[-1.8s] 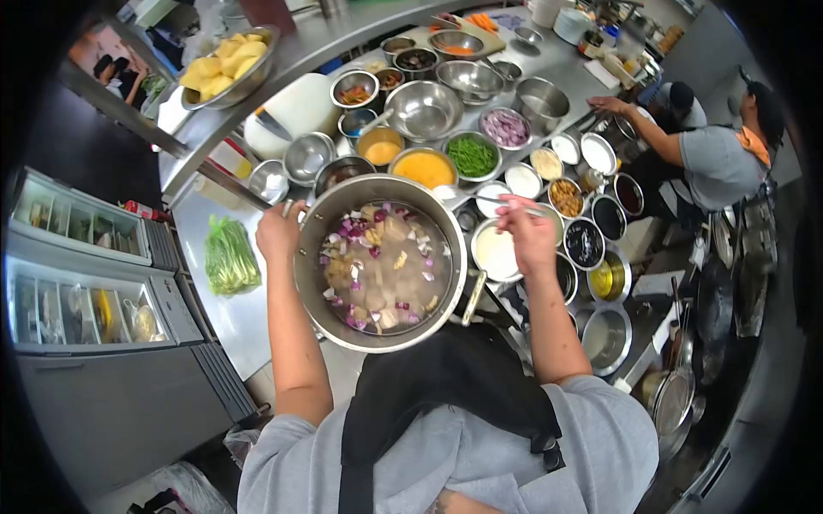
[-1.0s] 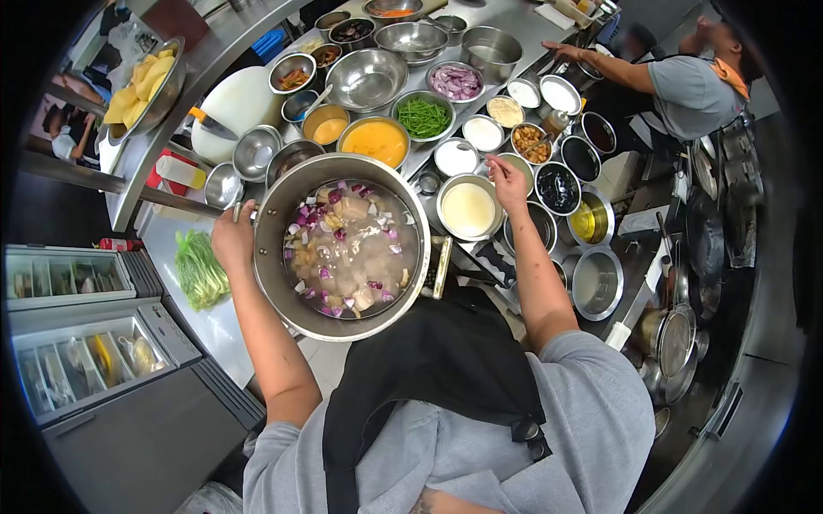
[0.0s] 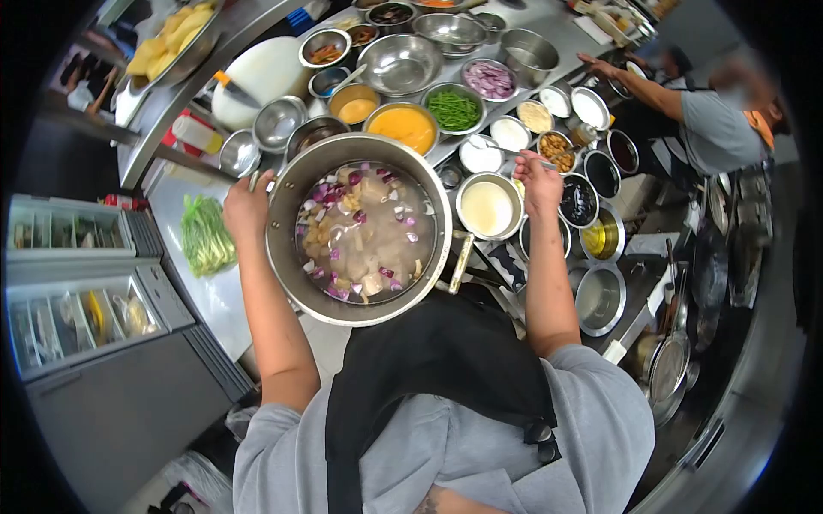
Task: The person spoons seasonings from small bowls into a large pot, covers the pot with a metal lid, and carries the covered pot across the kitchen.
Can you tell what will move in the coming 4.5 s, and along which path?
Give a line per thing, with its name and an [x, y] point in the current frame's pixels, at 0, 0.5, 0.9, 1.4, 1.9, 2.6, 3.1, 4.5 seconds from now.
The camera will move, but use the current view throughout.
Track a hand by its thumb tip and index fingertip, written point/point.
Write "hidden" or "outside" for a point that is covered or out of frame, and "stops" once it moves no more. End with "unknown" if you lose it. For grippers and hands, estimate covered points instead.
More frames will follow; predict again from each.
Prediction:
metal spoon: [505, 150] [417, 188] [502, 141] [498, 160] [505, 161] [505, 158] [476, 154] [503, 159]
right hand: [531, 156]/[522, 152] [445, 201]/[436, 192] [527, 152]/[518, 144] [509, 163]/[505, 160] [520, 161]/[516, 159] [524, 161]/[517, 160] [511, 154]/[500, 150] [521, 162]/[513, 161]

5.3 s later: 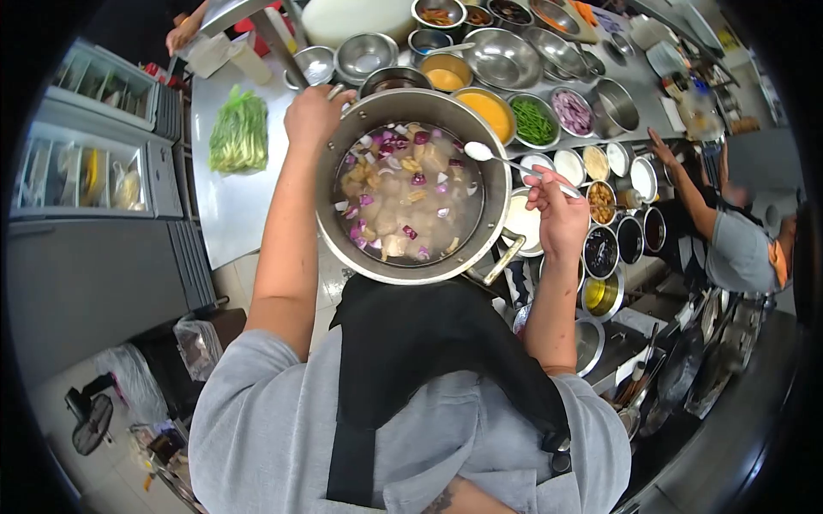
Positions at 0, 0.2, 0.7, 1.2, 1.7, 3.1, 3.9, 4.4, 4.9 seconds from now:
metal spoon: [514, 166] [464, 168] [565, 160] [551, 185] [563, 186] [509, 160] [564, 182] [557, 193] [558, 187]
right hand: [548, 175]/[537, 167] [495, 179]/[487, 168] [588, 182]/[579, 168] [560, 191]/[558, 188] [578, 198]/[571, 194] [531, 196]/[527, 179] [567, 198]/[566, 188] [561, 209]/[560, 196] [567, 198]/[563, 194]

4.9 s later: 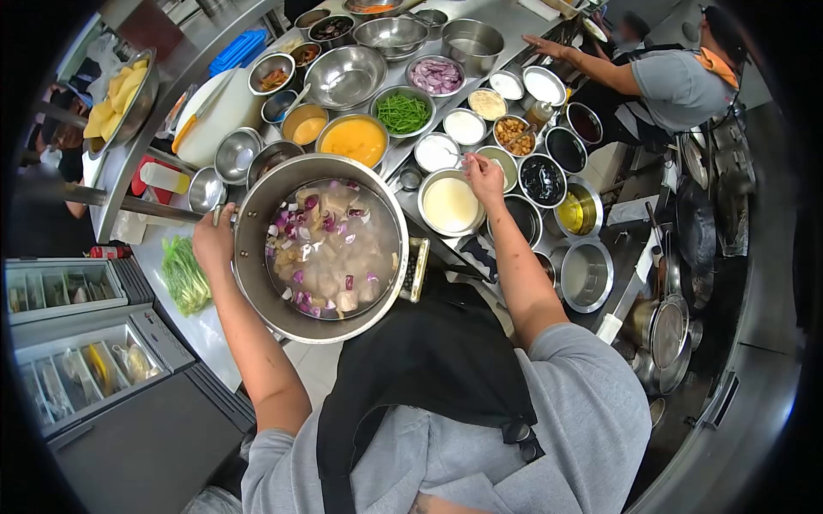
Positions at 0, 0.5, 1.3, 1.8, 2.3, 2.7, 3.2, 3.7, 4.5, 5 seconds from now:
large metal stock pot: [320, 248] [322, 248] [323, 247] [324, 247] [334, 240] [338, 236] [338, 233] [333, 237] stops
metal spoon: [455, 154] [460, 152] [461, 153] [460, 152] [434, 156] [331, 232] [324, 259] [399, 223] [442, 146] [438, 146]
right hand: [469, 159]/[465, 157] [478, 150]/[471, 151] [481, 149]/[474, 150] [479, 151]/[472, 151] [463, 148]/[454, 147] [354, 240]/[345, 227] [373, 299]/[358, 285] [431, 230]/[422, 222] [441, 144]/[443, 142] [412, 236]/[407, 259]

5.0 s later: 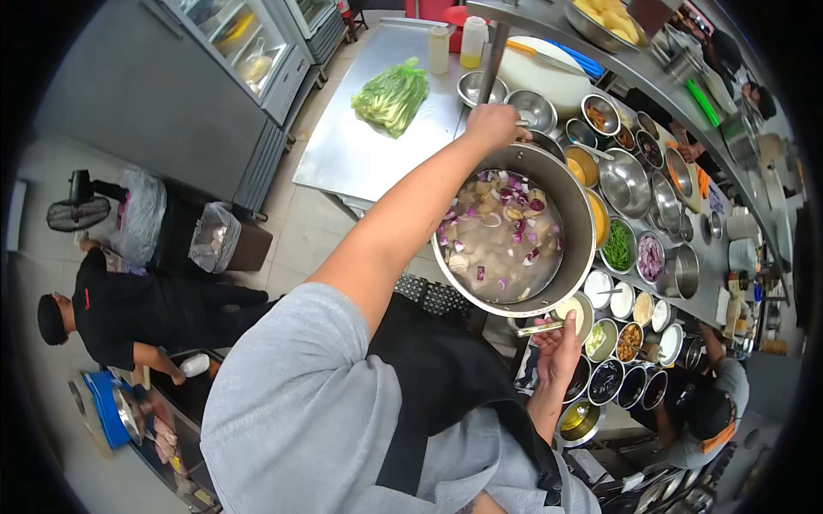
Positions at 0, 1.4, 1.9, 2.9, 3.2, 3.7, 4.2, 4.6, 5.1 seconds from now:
large metal stock pot: [512, 230] [297, 131] [281, 102] [314, 106] stops
left hand: [530, 138]/[512, 126] [200, 91]/[206, 91] [214, 73]/[220, 75] [241, 77]/[257, 82] [226, 84]/[254, 88] [368, 152]/[371, 161] [374, 174]/[371, 180] [371, 183]/[368, 186] [350, 195]/[350, 194]
right hand: [579, 314]/[552, 316] [325, 65]/[322, 77] [318, 54]/[319, 65] [323, 139]/[327, 136] [439, 283]/[425, 277] [519, 343]/[519, 335] [515, 343]/[514, 334] [509, 346]/[509, 336] [492, 339]/[489, 329]

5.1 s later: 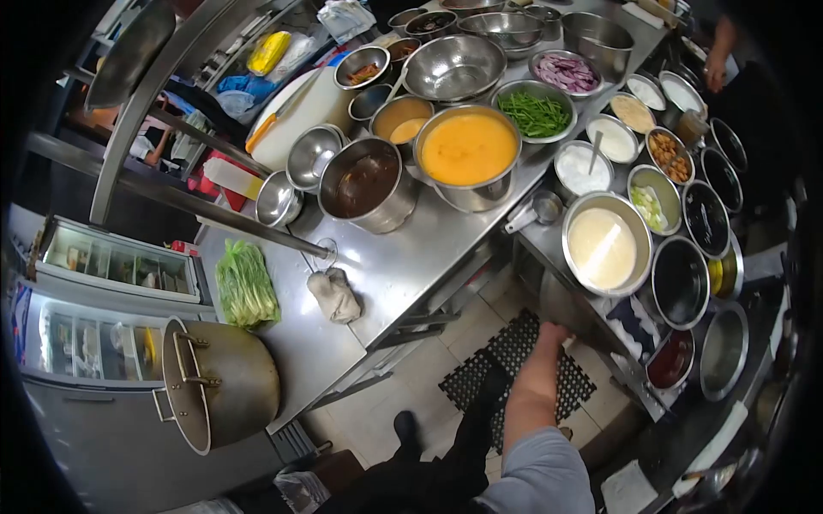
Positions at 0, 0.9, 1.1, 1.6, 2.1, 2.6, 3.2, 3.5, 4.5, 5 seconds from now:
large metal stock pot: [221, 384] [221, 384] [221, 384] [221, 384] [222, 379] [219, 374] [173, 341] [148, 270] [184, 175] [221, 118]
round metal pot lid: [566, 306] [262, 436] [145, 431] [162, 410] [163, 397] [165, 383] [124, 331] [111, 268] [150, 168] [196, 104]
left hand: [311, 405]/[315, 400] [153, 446]/[155, 439] [123, 441]/[126, 423] [151, 425]/[162, 427] [149, 413]/[152, 410] [147, 377]/[149, 383] [117, 303]/[118, 312] [109, 247]/[111, 251] [149, 159]/[148, 164] [186, 108]/[186, 111]
right hand: [577, 331]/[565, 324] outside/[296, 467] [166, 444]/[188, 418] [154, 379]/[185, 379] [170, 359]/[173, 349] [161, 347]/[171, 352] [117, 335]/[122, 335] [94, 270]/[101, 267] [157, 154]/[156, 160] [208, 85]/[208, 87]

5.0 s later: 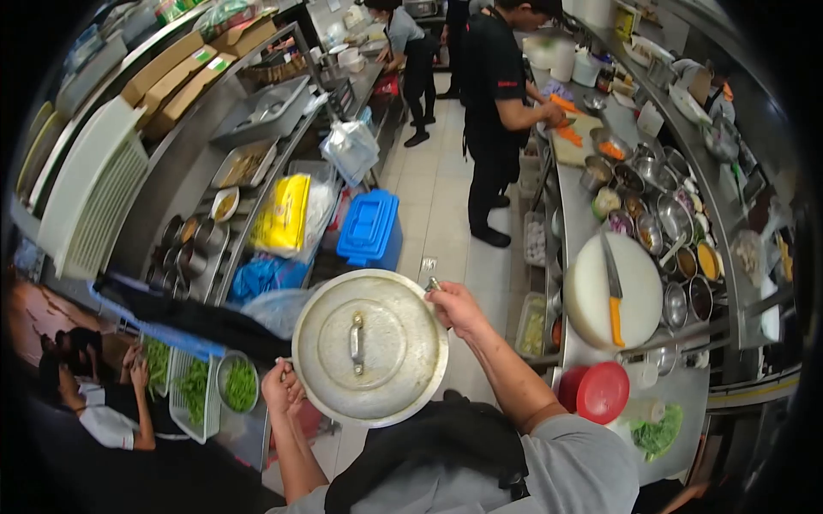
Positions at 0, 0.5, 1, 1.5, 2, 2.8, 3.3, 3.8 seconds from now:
large metal stock pot: [370, 350] [349, 154] [388, 70] [417, 36] [457, 18] [490, 3] outside [524, 1]
round metal pot lid: [369, 347] [358, 185] [392, 98] [419, 59] [458, 37] [493, 15] [513, 10] [524, 11]
left hand: [277, 359]/[286, 370] [295, 189]/[299, 196] [348, 101]/[350, 104] [389, 53]/[389, 55] [436, 30]/[436, 32] [482, 8]/[483, 10] [502, 5]/[503, 6] [519, 7]/[519, 8]
right hand: [429, 293]/[435, 297] [412, 156]/[415, 160] [432, 84]/[435, 86] [452, 56]/[452, 58] [484, 37]/[483, 39] [515, 19]/[514, 19] [531, 14]/[529, 16] [535, 14]/[533, 15]

